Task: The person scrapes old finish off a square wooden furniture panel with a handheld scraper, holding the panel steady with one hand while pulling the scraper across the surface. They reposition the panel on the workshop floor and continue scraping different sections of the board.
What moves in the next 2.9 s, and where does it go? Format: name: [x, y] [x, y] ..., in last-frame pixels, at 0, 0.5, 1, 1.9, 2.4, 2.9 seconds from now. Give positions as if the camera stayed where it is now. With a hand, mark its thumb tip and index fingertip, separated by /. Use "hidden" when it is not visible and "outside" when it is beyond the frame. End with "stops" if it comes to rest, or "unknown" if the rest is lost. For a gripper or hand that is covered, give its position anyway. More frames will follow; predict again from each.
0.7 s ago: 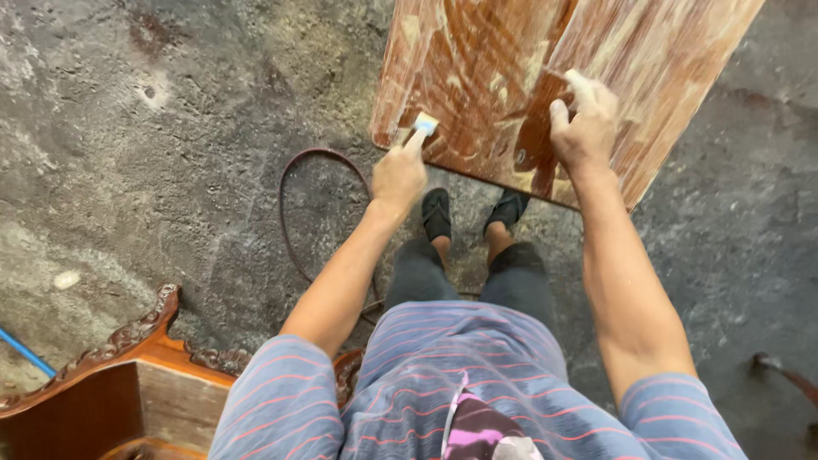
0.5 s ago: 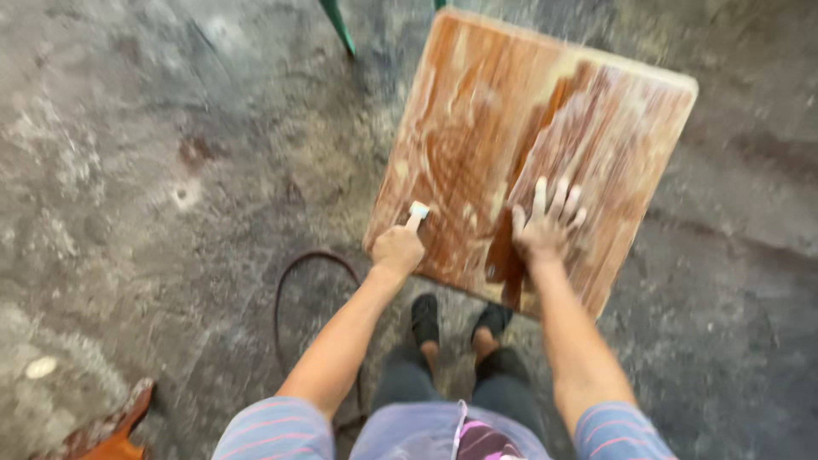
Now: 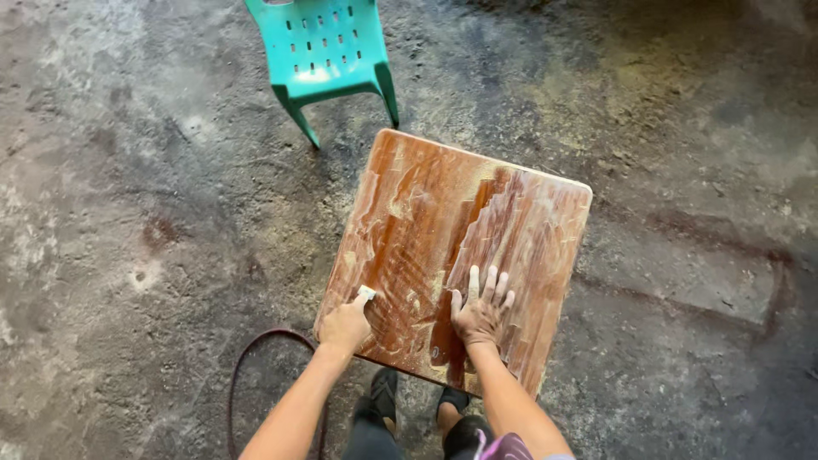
small handheld scraper: [364, 296] [373, 268] [377, 238] [365, 235] [358, 259] [365, 246]
left hand: [361, 309]/[367, 296] [372, 289]/[370, 281] [363, 276]/[367, 262] [354, 261]/[359, 254] [349, 276]/[356, 265] [356, 276]/[360, 260]

